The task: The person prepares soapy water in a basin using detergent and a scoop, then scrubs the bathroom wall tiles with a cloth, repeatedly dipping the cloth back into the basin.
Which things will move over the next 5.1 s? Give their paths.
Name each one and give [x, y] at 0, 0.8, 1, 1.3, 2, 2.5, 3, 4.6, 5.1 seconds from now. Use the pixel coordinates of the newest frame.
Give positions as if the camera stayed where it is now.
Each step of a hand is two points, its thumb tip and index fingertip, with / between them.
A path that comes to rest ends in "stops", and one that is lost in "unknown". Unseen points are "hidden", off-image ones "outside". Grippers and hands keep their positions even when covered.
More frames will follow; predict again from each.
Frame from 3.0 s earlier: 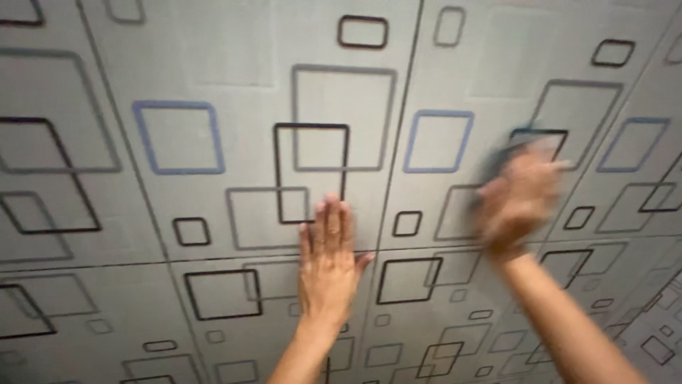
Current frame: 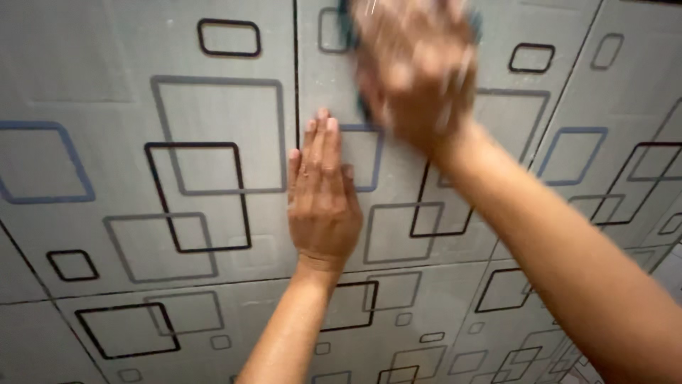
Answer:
dark teal scrubbing cloth: [400, 45] [443, 237] [509, 208] [626, 127] [626, 203] outside [491, 200] hidden hidden
left hand: [343, 164]/[333, 122] [365, 162]/[365, 123] [368, 162]/[368, 123] [368, 160]/[366, 122] [364, 163]/[357, 126] [438, 183]/[440, 150] [422, 176]/[421, 143] [405, 159]/[416, 119] [399, 159]/[420, 111]
right hand: [356, 49]/[359, 4] [421, 248]/[409, 233] [516, 197]/[509, 180] [593, 150]/[618, 122] [601, 212]/[634, 197] outside [461, 219]/[457, 195] unknown

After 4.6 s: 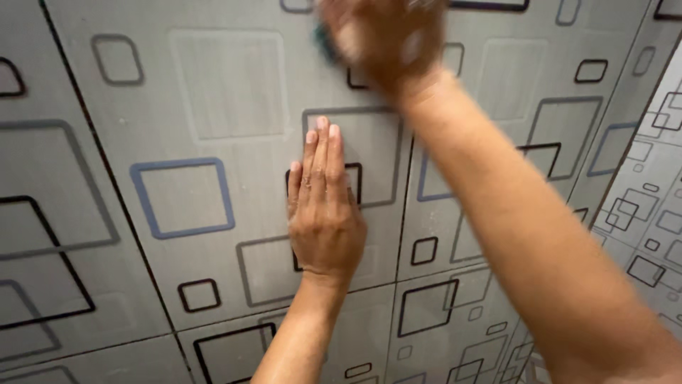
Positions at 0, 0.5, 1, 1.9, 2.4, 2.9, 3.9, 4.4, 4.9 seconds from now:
dark teal scrubbing cloth: hidden hidden [507, 156] [591, 138] [636, 129] [679, 92] [565, 266] [589, 296] [455, 340]
left hand: [331, 177]/[334, 130] [323, 177]/[336, 120] [368, 173]/[385, 113] [442, 164]/[465, 116] [444, 164]/[469, 117] [442, 162]/[464, 112] [413, 290]/[448, 242] [373, 342]/[395, 300] [353, 341]/[367, 299]

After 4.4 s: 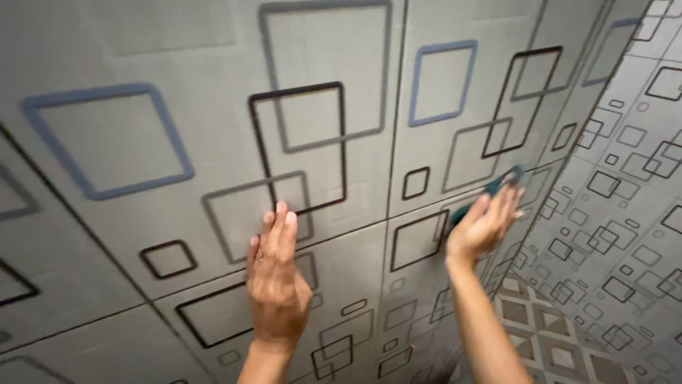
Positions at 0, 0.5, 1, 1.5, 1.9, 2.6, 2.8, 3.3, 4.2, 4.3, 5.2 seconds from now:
dark teal scrubbing cloth: [486, 194] [365, 247] [431, 220] [546, 194] [431, 239] [350, 274] [415, 222] [304, 265] [291, 308] [302, 250] [238, 148]
left hand: [276, 259]/[290, 216] [259, 261]/[264, 218] [257, 247]/[250, 222] [265, 251]/[258, 230] [261, 256]/[259, 233] [258, 270]/[264, 235] [250, 277]/[255, 243] [231, 277]/[226, 253] [185, 318]/[171, 295] [173, 325]/[159, 300] [118, 354]/[97, 326]
right hand: [486, 195]/[505, 177] [365, 253]/[375, 225] [438, 238]/[460, 216] [545, 194]/[561, 178] [430, 247]/[447, 222] [346, 275]/[344, 268] [410, 231]/[428, 210] [278, 280]/[275, 276] [271, 314]/[267, 307] [300, 254]/[304, 245] [238, 164]/[251, 131]

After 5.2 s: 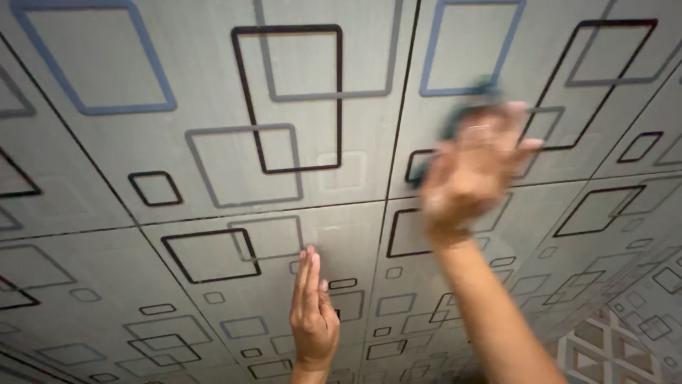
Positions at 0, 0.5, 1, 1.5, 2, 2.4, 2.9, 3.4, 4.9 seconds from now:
dark teal scrubbing cloth: [458, 128] [450, 258] outside outside outside outside outside outside outside
left hand: [321, 280]/[315, 255] [392, 293]/[393, 266] outside outside outside outside outside outside outside
right hand: [456, 142]/[473, 115] [453, 262]/[455, 245] outside outside outside outside outside outside outside

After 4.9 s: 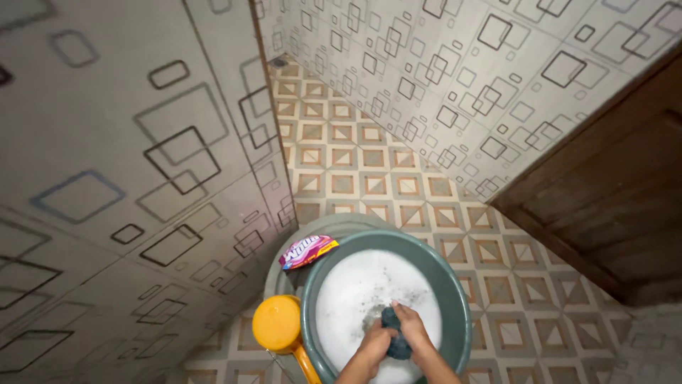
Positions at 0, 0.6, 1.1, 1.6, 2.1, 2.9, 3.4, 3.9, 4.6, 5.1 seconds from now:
dark teal scrubbing cloth: [394, 332] [327, 321] [191, 338] outside outside outside hidden hidden hidden hidden
left hand: [396, 329]/[394, 318] [311, 303]/[325, 309] [156, 311]/[159, 296] outside outside outside outside outside outside outside
right hand: [398, 304]/[390, 314] [312, 337]/[325, 313] [190, 325]/[188, 310] outside outside outside unknown

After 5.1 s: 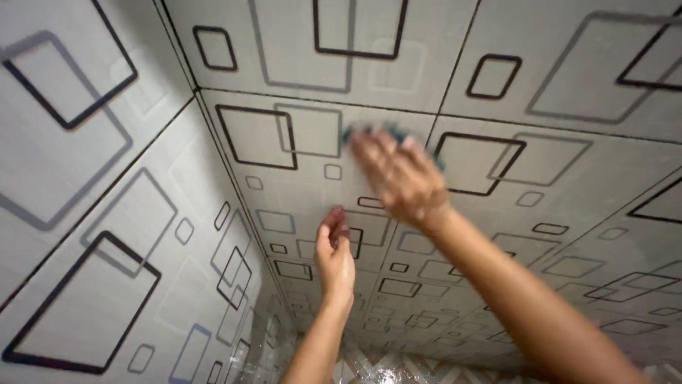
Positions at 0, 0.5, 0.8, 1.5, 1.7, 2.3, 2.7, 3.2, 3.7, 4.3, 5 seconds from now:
dark teal scrubbing cloth: [394, 147] [438, 6] [326, 109] [279, 20] [270, 134] [287, 154] [267, 213] [346, 184] [324, 246] [270, 178] [401, 222]
left hand: [343, 227]/[339, 209] [314, 225]/[306, 207] [301, 228]/[291, 208] [285, 240]/[280, 226] [277, 245]/[270, 227] [251, 256]/[246, 242] [248, 260]/[243, 245] [258, 267]/[253, 252] [257, 261]/[252, 244] [260, 278]/[253, 266] [276, 278]/[272, 262]
right hand: [371, 158]/[352, 140] [433, 58]/[424, 19] [319, 127]/[293, 108] [297, 2]/outside [257, 153]/[231, 132] [285, 165]/[263, 152] [249, 230]/[231, 211] [372, 189]/[353, 175] [313, 266]/[292, 251] [266, 190]/[241, 171] [399, 226]/[387, 215]

